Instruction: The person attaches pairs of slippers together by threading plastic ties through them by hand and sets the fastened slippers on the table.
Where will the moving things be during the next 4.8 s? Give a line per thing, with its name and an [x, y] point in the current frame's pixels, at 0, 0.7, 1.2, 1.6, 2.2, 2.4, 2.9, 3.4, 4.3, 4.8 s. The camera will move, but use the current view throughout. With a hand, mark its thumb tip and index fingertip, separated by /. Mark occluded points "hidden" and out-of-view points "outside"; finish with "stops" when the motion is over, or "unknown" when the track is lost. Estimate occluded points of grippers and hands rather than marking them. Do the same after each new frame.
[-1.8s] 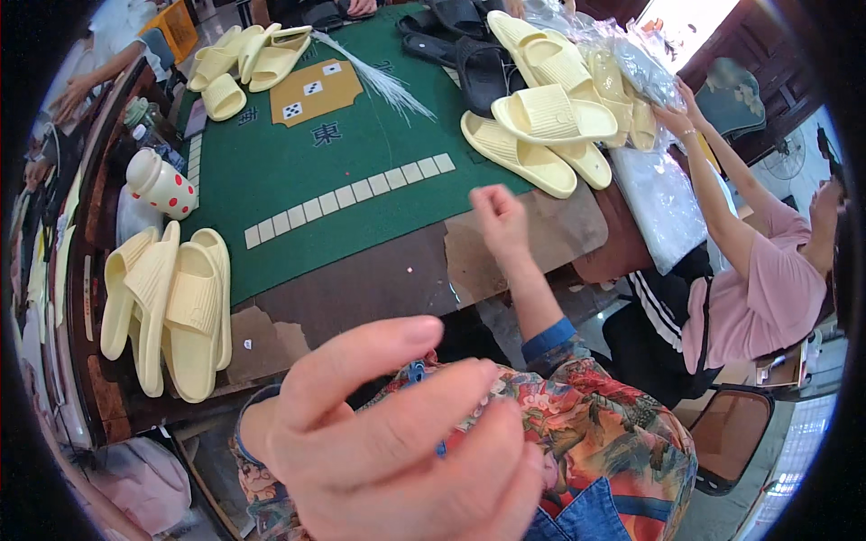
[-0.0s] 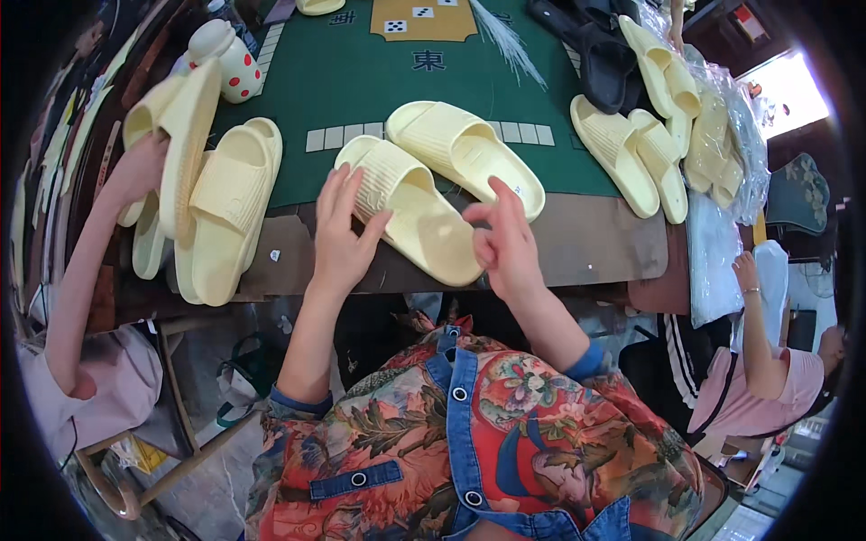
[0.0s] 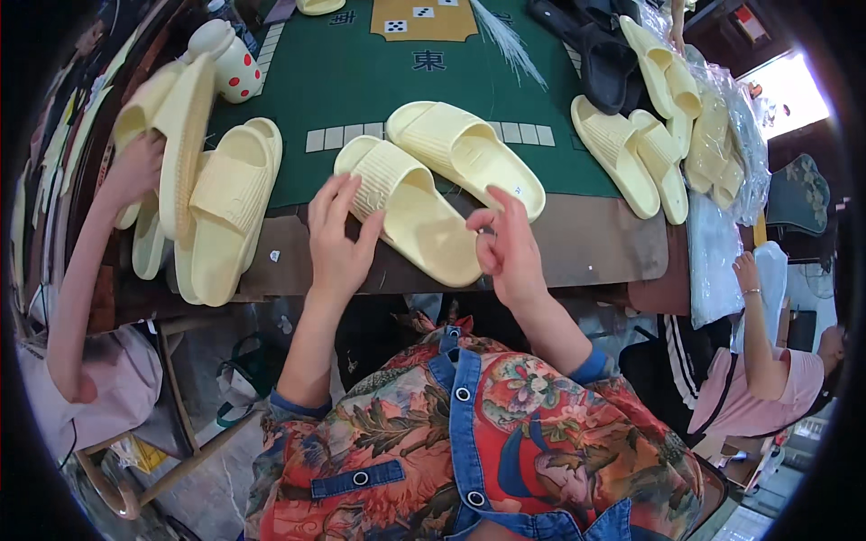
pale yellow slipper: [465, 158] [465, 158] [465, 158] [465, 158] [477, 146] [474, 156] [480, 169] [480, 164] [475, 164] [471, 160]
thin plastic tie: hidden hidden hidden hidden [425, 94] [435, 98] [439, 100] [430, 93] [425, 104] [404, 101]
left hand: [374, 214]/[359, 179] [334, 153]/[339, 147] [332, 157]/[336, 158] [364, 146]/[354, 157] [419, 102]/[409, 108] [436, 105]/[424, 111] [438, 105]/[427, 116] [430, 99]/[422, 114] [420, 108]/[417, 107] [402, 105]/[402, 109]
right hand: [508, 205]/[487, 191] [463, 234]/[453, 246] [455, 235]/[448, 244] [385, 184]/[383, 194] [515, 151]/[489, 135] [517, 163]/[500, 162] [488, 186]/[483, 197] [480, 180]/[471, 195] [456, 149]/[452, 159] [454, 147]/[448, 152]

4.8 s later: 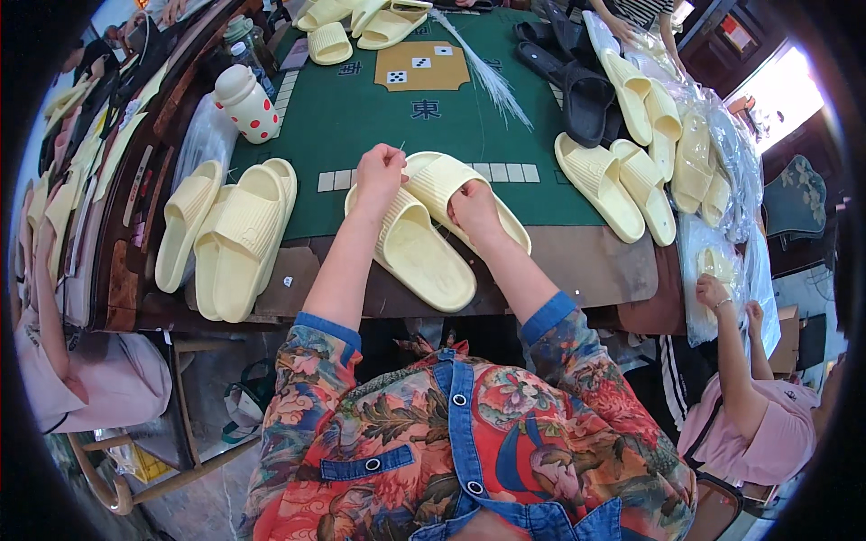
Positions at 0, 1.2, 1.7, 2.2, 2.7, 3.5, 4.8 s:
pale yellow slipper: [413, 250] [413, 250] [413, 250] [413, 250] [413, 250] [413, 250] [299, 188]
pale yellow slipper: [463, 200] [451, 219] [433, 248] [433, 248] [433, 248] [433, 248] [388, 245]
thin plastic tie: [403, 147] [410, 156] [408, 152] [416, 146] [417, 159] hidden hidden
left hand: [402, 151]/[401, 155] [410, 161]/[409, 163] [407, 152]/[413, 151] [397, 155]/[400, 145] [412, 164]/[415, 160] [402, 164]/[392, 148] [332, 226]/[320, 203]
right hand: [448, 189]/[443, 193] [455, 201]/[463, 180] [415, 165]/[415, 149] [432, 151]/[426, 150] [426, 156]/[425, 158] [431, 149]/[428, 160] [563, 204]/[559, 215]

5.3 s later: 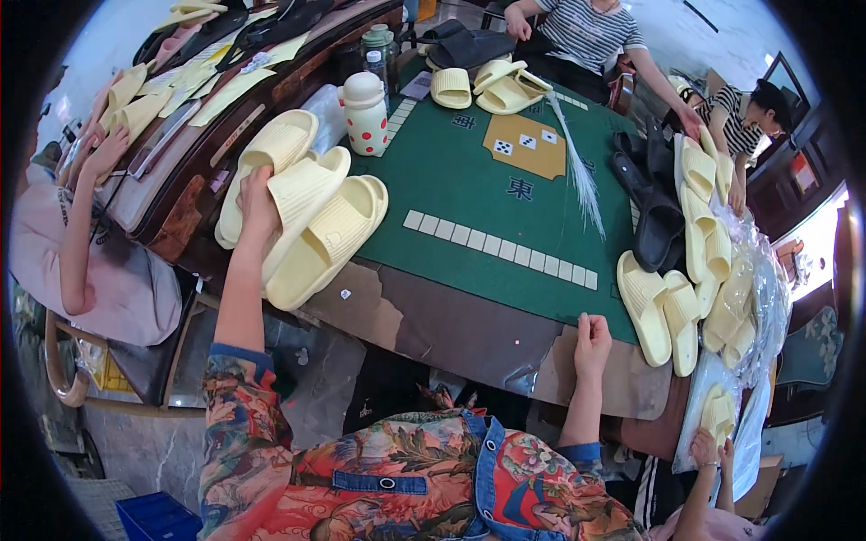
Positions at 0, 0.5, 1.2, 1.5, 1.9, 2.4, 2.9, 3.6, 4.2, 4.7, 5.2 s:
pale yellow slipper: [267, 165] [275, 148] [290, 159] [290, 159] [290, 159] hidden hidden hidden hidden hidden hidden
pale yellow slipper: [304, 206] [282, 211] [311, 198] [311, 198] [311, 198] hidden hidden hidden hidden hidden hidden
pale yellow slipper: hidden hidden hidden [662, 310] [625, 318] [609, 319] [611, 318] [484, 309] [451, 317] stops
pale yellow slipper: hidden hidden hidden [703, 297] [690, 295] [682, 298] [666, 290] [549, 299] [516, 309] stops
left hand: [281, 187]/[271, 168] [254, 199]/[253, 177] [236, 177]/[235, 153] [412, 309]/[417, 299] [487, 366]/[492, 359] [491, 361]/[494, 357] [494, 368]/[499, 362] [478, 332]/[452, 280] [452, 338]/[450, 293] [421, 360]/[422, 366] [453, 341]/[447, 336]
right hand: [584, 315]/[584, 325] [576, 313]/[578, 318] [632, 347]/[632, 338] [687, 344]/[689, 332] [650, 303]/[674, 294] [630, 315]/[662, 294] [652, 289]/[657, 291] [520, 296]/[533, 300] [540, 318]/[526, 314] [687, 350]/[680, 342] [469, 365]/[458, 371]

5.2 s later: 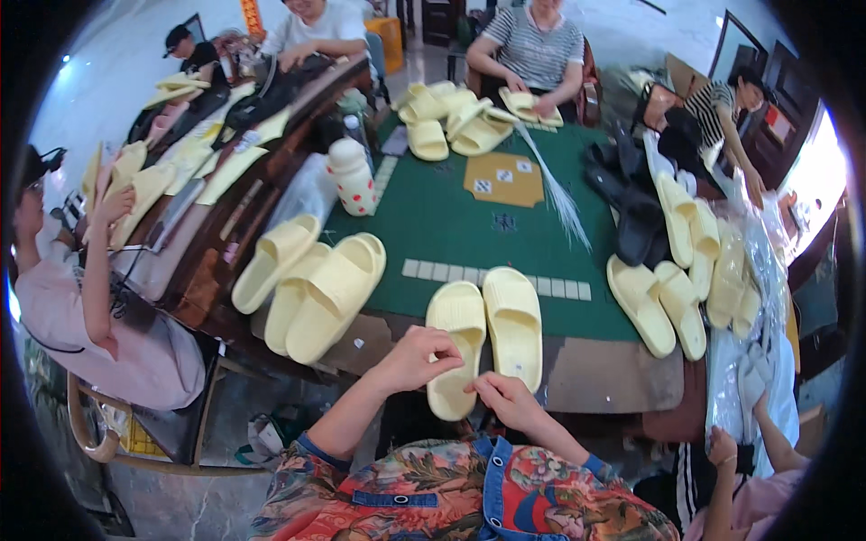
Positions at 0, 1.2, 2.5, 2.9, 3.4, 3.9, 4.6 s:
thin plastic tie: [467, 379] [470, 293] [517, 277] [509, 287] [514, 285] hidden hidden
left hand: [459, 364]/[453, 360] [472, 286]/[461, 289] [517, 277]/[499, 275] [504, 288]/[489, 291] [512, 284]/[496, 289] [512, 274]/[505, 281] [514, 271]/[520, 271]
right hand: [478, 384]/[470, 391] [457, 331]/[452, 333] [519, 331]/[509, 336] [528, 334]/[510, 339] [534, 307]/[521, 304] [536, 330]/[523, 336] [515, 315]/[509, 317]

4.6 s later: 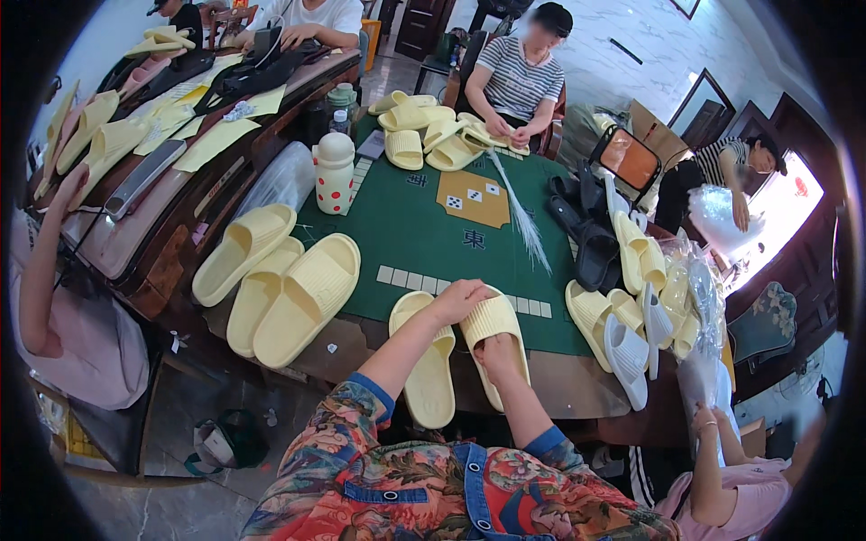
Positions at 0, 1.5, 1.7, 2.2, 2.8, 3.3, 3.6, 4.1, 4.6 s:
pale yellow slipper: [494, 344] [477, 356] [476, 359] [467, 365] [468, 366] [468, 365] [469, 361] stops
thin plastic tie: hidden hidden hidden hidden hidden hidden [455, 268] [464, 283] [459, 288]
left hand: [488, 294]/[490, 294] [475, 316]/[478, 317] [475, 316]/[479, 317] [473, 324]/[478, 327] [466, 331]/[469, 336] [478, 329]/[478, 333] [458, 274]/[455, 278] [459, 280]/[458, 287] [448, 282]/[449, 278]
right hand: [483, 335]/[476, 336] [475, 339]/[471, 334] [473, 336]/[466, 335] [461, 338]/[458, 333] [460, 343]/[458, 340] [460, 340]/[456, 338] [462, 345]/[460, 339] [501, 318]/[500, 304] [469, 298]/[466, 301]

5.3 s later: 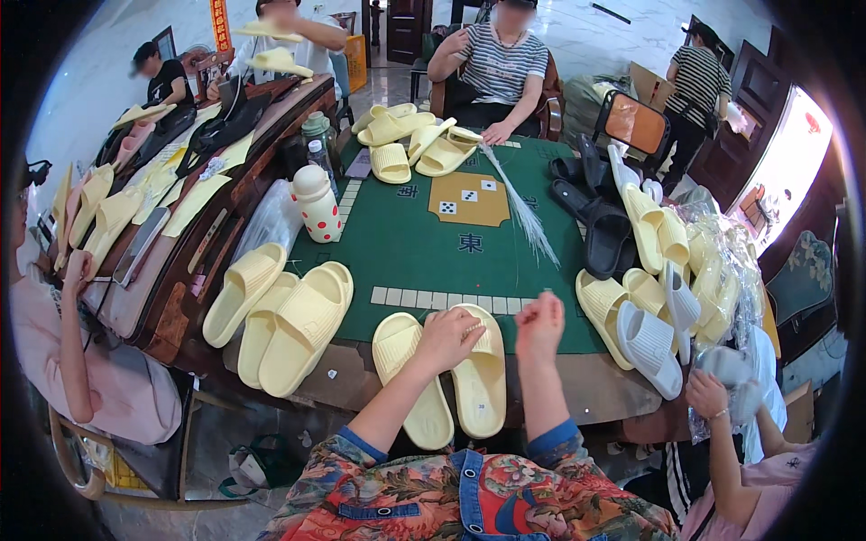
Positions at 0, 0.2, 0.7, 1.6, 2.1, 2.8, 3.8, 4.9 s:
pale yellow slipper: [413, 383] [413, 383] [408, 378] [345, 288] [232, 260] [242, 264] hidden hidden
pale yellow slipper: [478, 369] [477, 370] [474, 368] [423, 342] [274, 288] [271, 290] hidden hidden
light grey slipper: [649, 348] [649, 348] [649, 348] [649, 348] [649, 348] [644, 343] [534, 344] [442, 371]
light grey slipper: [681, 306] [681, 306] [681, 306] [681, 306] [681, 306] [679, 304] [607, 303] [491, 348]
left hand: [480, 330]/[473, 315] [481, 335]/[473, 327] [441, 396]/[426, 375] [370, 346]/[363, 317] [247, 271]/[234, 271] [220, 295]/[214, 285] [494, 407]/[477, 353] [425, 433]/[433, 435]
right hand: [547, 293]/[544, 297] [651, 311]/[648, 314] [591, 334]/[587, 338] [586, 349]/[584, 354] [564, 358]/[563, 364] [684, 343]/[689, 345] [584, 350]/[599, 332] [651, 348]/[632, 340]

